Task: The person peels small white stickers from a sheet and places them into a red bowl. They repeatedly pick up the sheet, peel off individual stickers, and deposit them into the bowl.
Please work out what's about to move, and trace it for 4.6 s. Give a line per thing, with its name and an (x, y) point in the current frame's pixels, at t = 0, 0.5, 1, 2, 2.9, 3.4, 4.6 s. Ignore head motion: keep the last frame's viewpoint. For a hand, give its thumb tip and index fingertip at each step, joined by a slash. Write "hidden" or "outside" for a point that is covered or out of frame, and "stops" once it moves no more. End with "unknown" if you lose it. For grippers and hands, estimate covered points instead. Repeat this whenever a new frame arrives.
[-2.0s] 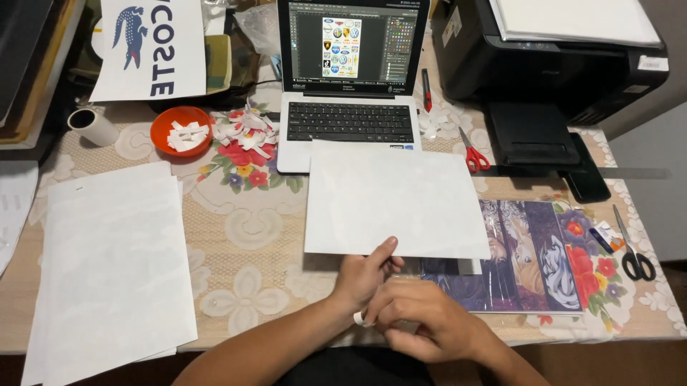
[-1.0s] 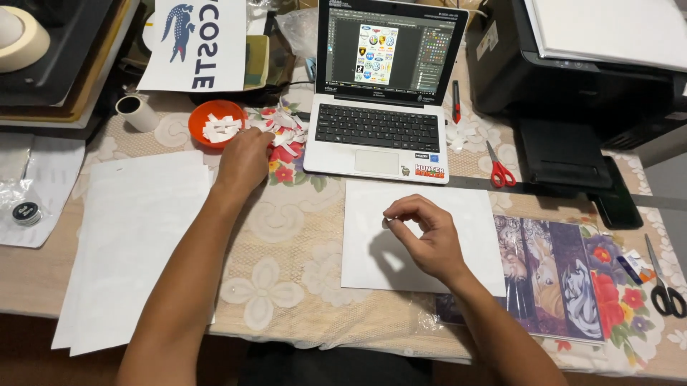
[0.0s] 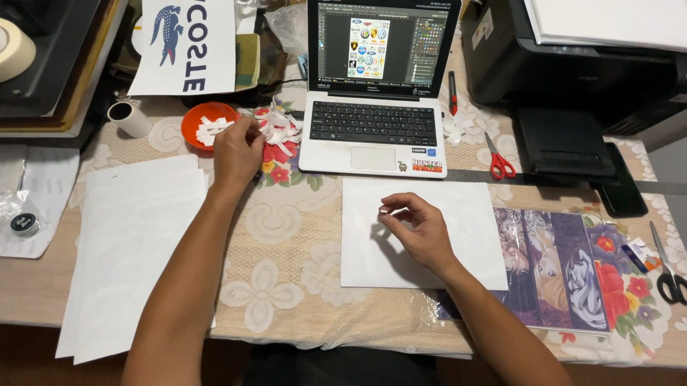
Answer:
small curled white sticker: (383, 211) (380, 199) (384, 147) (415, 159) (415, 159) (419, 158) (382, 173)
translucent backing strip: (264, 125) (271, 116) (370, 149) (394, 147) (390, 147) (394, 148) (387, 169)
left hand: (262, 140)/(260, 130) (266, 125)/(265, 117) (360, 160)/(355, 147) (385, 170)/(375, 153) (387, 173)/(377, 156) (390, 179)/(381, 159) (359, 174)/(355, 163)
right hand: (382, 217)/(383, 201) (376, 208)/(381, 187) (375, 163)/(392, 135) (401, 168)/(442, 143) (400, 168)/(444, 148) (400, 166)/(449, 145) (379, 178)/(403, 153)

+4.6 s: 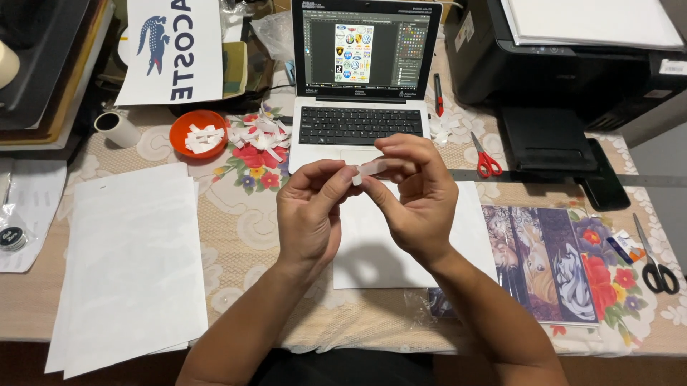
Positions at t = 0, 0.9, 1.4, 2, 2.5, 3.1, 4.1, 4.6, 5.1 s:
small curled white sticker: (367, 172) (379, 188) (388, 192) (379, 187) (366, 182) (373, 183) (379, 179) (381, 180) (383, 188)
translucent backing strip: (371, 167) (384, 184) (391, 188) (387, 178) (373, 157) (363, 171) (369, 167) (372, 168) (374, 174)
left hand: (345, 174)/(341, 164) (367, 184)/(361, 174) (375, 189)/(369, 177) (373, 185)/(364, 169) (361, 181)/(355, 165) (354, 172)/(347, 160) (363, 175)/(353, 161) (364, 178)/(356, 165) (364, 183)/(359, 170)
right hand: (363, 176)/(385, 151) (371, 188)/(378, 162) (377, 196)/(385, 167) (388, 176)/(396, 168) (372, 178)/(374, 169) (372, 180)/(373, 175) (374, 186)/(374, 181) (376, 187)/(379, 179) (375, 189)/(381, 177)

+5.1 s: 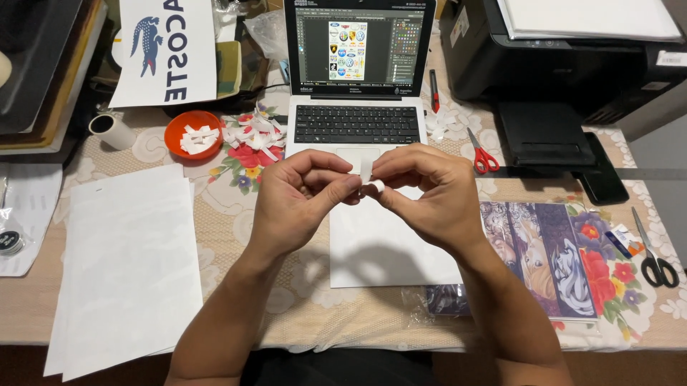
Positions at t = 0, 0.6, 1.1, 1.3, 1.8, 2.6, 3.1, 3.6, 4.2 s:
small curled white sticker: (376, 186) (374, 183) (364, 174) (363, 174) (364, 177) (366, 182) hidden hidden hidden
left hand: (357, 181)/(352, 168) (372, 201)/(359, 174) (362, 183)/(359, 179) (362, 182)/(360, 184) (359, 190)/(356, 195) (365, 185)/(363, 200) (362, 194)/(355, 207) (358, 189)/(357, 206) (351, 189)/(350, 207)
right hand: (368, 187)/(373, 174) (368, 188)/(382, 157) (365, 173)/(364, 162) (374, 162)/(364, 161) (365, 175)/(362, 181) (375, 162)/(368, 187) (349, 200)/(356, 191) (370, 178)/(369, 195) (355, 191)/(360, 199)

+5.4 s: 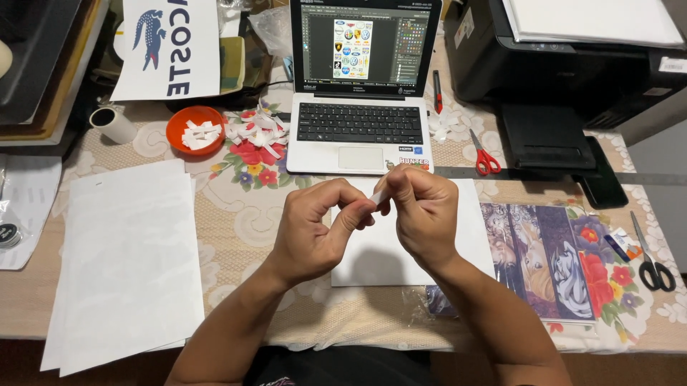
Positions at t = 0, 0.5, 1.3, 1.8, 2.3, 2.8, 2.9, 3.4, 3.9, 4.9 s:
white paper sheet: (409, 232) (409, 232) (409, 232) (409, 232) (409, 232) (409, 232) (409, 232) (409, 232) (410, 230) (340, 116)
small curled white sticker: (378, 197) (368, 197) (382, 194) (373, 190) (210, 124) (188, 118) hidden hidden hidden hidden
translucent backing strip: (378, 197) (368, 197) (382, 194) (373, 190) (210, 124) (188, 118) hidden hidden hidden hidden
left hand: (370, 198)/(371, 218) (364, 197)/(365, 215) (363, 225)/(367, 200) (361, 197)/(368, 204) (198, 131)/(199, 129) (196, 118)/(188, 108) (231, 129)/(231, 119) (308, 185)/(308, 179) (345, 212)/(316, 185) (348, 178)/(347, 164)
right hand: (394, 168)/(379, 208) (370, 186)/(371, 188) (396, 162)/(389, 186) (384, 168)/(384, 185) (402, 179)/(409, 198) (412, 180)/(418, 198) (413, 178)/(419, 195) (458, 189)/(480, 176) (472, 183)/(478, 164) (460, 114)/(474, 110)

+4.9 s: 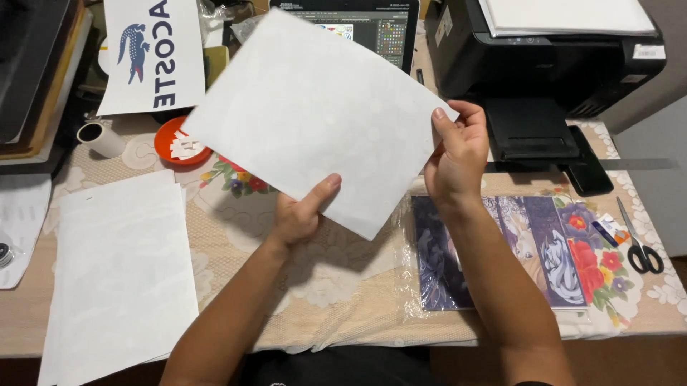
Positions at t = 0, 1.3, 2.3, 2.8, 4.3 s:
white paper sheet: (320, 120) (274, 111) (309, 129) (356, 158) (325, 236)
small curled white sticker: hidden hidden hidden (385, 250) (385, 227)
left hand: (334, 180)/(333, 166) (321, 191)/(325, 180) (311, 176)/(305, 147) (328, 189)/(329, 158) (367, 264)/(357, 254)
right hand: (440, 112)/(453, 107) (378, 217)/(381, 218) (383, 235)/(394, 247) (388, 261)/(407, 279) (387, 227)/(425, 210)

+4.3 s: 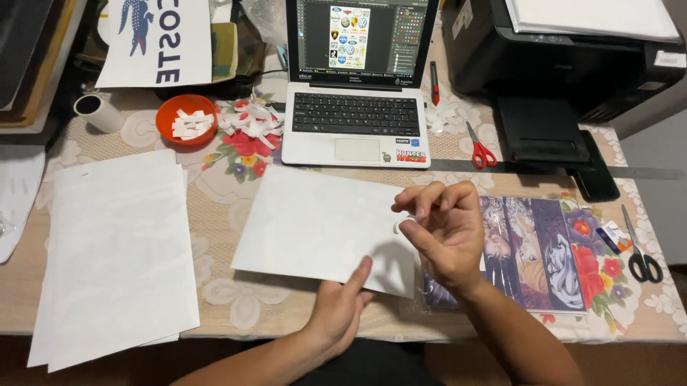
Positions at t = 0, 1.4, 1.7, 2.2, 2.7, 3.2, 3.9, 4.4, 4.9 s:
small curled white sticker: (400, 223) (371, 202) (379, 199) (380, 202) (381, 204) (383, 206) (387, 205) (389, 209) (382, 212)
translucent backing strip: hidden (310, 139) (359, 187) (366, 187) (370, 188) (370, 189) (376, 191) (378, 192) (371, 202)
left hand: (375, 259)/(363, 248) (304, 139)/(305, 141) (335, 193)/(345, 193) (349, 205)/(357, 204) (350, 209)/(356, 205) (352, 212)/(357, 206) (355, 210)/(363, 207) (364, 219)/(364, 209) (354, 218)/(357, 213)
right hand: (402, 223)/(443, 209) (373, 199)/(414, 183) (366, 204)/(414, 182) (365, 205)/(415, 182) (366, 207)/(417, 184) (368, 209)/(422, 186) (370, 205)/(423, 184) (371, 208)/(431, 183) (358, 217)/(415, 169)

